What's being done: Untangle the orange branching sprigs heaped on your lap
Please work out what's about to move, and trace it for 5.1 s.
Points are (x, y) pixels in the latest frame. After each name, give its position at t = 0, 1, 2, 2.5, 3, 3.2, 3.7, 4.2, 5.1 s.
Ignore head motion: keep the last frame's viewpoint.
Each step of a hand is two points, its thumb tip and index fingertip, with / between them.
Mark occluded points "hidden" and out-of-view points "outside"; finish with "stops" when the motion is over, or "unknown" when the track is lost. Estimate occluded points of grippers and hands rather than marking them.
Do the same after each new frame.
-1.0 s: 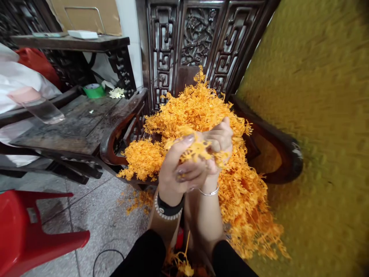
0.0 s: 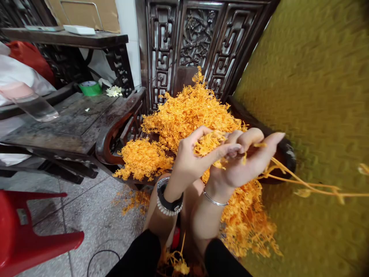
long orange branching stem: (280, 173) (294, 196) (305, 205) (321, 226) (316, 222) (316, 214) (297, 190) (263, 191) (231, 168)
bunch of orange tufts: (206, 143) (222, 154) (224, 154) (206, 150) (205, 149) (203, 147) (193, 146) (181, 141) (190, 142)
left hand: (232, 143)/(224, 137) (248, 165)/(242, 161) (241, 149)/(234, 162) (227, 153)/(223, 163) (227, 150)/(232, 153) (224, 145)/(225, 150) (214, 145)/(216, 146) (201, 135)/(206, 142) (210, 144)/(207, 150)
right hand: (283, 129)/(243, 153) (330, 155)/(286, 164) outside/(317, 187) (314, 153)/(258, 160) unknown

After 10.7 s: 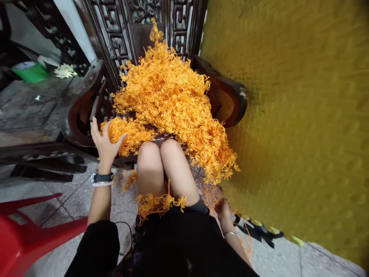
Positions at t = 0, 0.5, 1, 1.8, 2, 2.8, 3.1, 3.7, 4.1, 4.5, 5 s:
long orange branching stem: (227, 203) (227, 222) hidden hidden hidden hidden hidden hidden hidden hidden hidden
tangled orange sprig: (160, 204) (168, 200) (173, 161) (141, 126) (140, 114) (143, 96) (134, 95) (144, 105) (137, 104) (137, 100) (142, 102)
left hand: (126, 137)/(113, 123) (175, 193)/(170, 195) (172, 147)/(176, 147) (135, 83)/(134, 81) (136, 67)/(143, 79) (107, 72)/(126, 89) (142, 85)/(140, 98) (112, 80)/(118, 105) (119, 80)/(133, 89) (120, 79)/(133, 83) (136, 83)/(151, 80)

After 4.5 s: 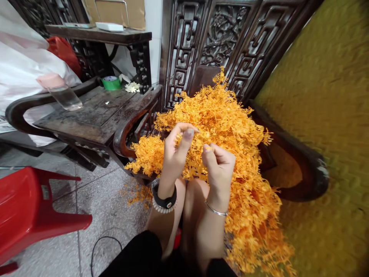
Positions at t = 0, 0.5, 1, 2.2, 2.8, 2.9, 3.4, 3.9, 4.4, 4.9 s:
tangled orange sprig: (199, 152) (201, 154) (231, 168) (206, 163) (239, 187) (229, 185) (214, 182) (212, 188) (230, 175) (239, 174)
small bunch of orange tufts: hidden hidden hidden hidden hidden (174, 138) (203, 155) (205, 161) (199, 152) (217, 166)
left hand: (193, 131)/(197, 131) (203, 134)/(215, 130) (175, 122)/(194, 121) (214, 140)/(201, 150) (167, 125)/(175, 144) (166, 121)/(177, 135) (231, 154)/(215, 166) (229, 162)/(219, 178) (219, 145)/(229, 147) (241, 178)/(241, 165)
right hand: (205, 146)/(210, 165) (203, 147)/(204, 159) (260, 157)/(245, 170) (205, 150)/(205, 157) (299, 200)/(272, 203) (283, 195)/(266, 199) (224, 168)/(232, 182) (246, 176)/(245, 189) (299, 156)/(275, 171) (296, 164)/(304, 153)

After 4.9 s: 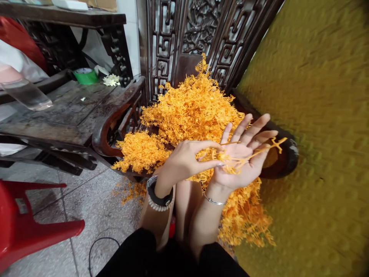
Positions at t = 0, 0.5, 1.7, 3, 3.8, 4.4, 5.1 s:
tangled orange sprig: (222, 160) (210, 162) (214, 188) (186, 162) (188, 174) (196, 172) (215, 167)
small bunch of orange tufts: (202, 155) (200, 148) (167, 135) (177, 147) (182, 147) (163, 148) (199, 153)
left hand: (224, 164)/(224, 151) (218, 151)/(213, 155) (173, 122)/(177, 135) (198, 152)/(197, 154) (206, 146)/(205, 162) (182, 148)/(187, 159) (217, 163)/(218, 153)
right hand: (271, 145)/(278, 133) (262, 138)/(237, 131) (230, 135)/(221, 151) (196, 140)/(192, 146) (229, 136)/(214, 156) (243, 133)/(229, 150) (251, 141)/(250, 155)

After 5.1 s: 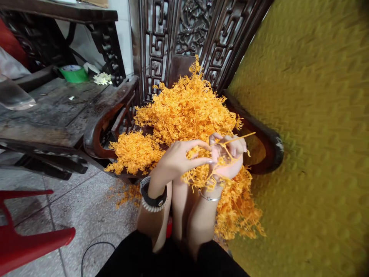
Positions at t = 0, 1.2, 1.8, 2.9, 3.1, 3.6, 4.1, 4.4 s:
tangled orange sprig: (210, 165) (231, 178) (223, 168) (207, 148) (203, 146) (203, 146) (197, 164) (209, 153)
small bunch of orange tufts: (195, 152) (89, 163) (214, 159) (184, 140) (182, 139) (183, 138) (176, 136) (132, 139)
left hand: (213, 161)/(213, 152) (48, 145)/(72, 157) (236, 167)/(229, 158) (202, 131)/(203, 136) (199, 130)/(200, 137) (202, 134)/(196, 137) (175, 118)/(173, 137) (111, 115)/(136, 143)
right hand: (243, 139)/(242, 152) (279, 150)/(271, 166) (273, 148)/(265, 163) (210, 145)/(209, 141) (196, 147)/(199, 151) (195, 141)/(196, 148) (206, 147)/(205, 161) (214, 137)/(212, 141)

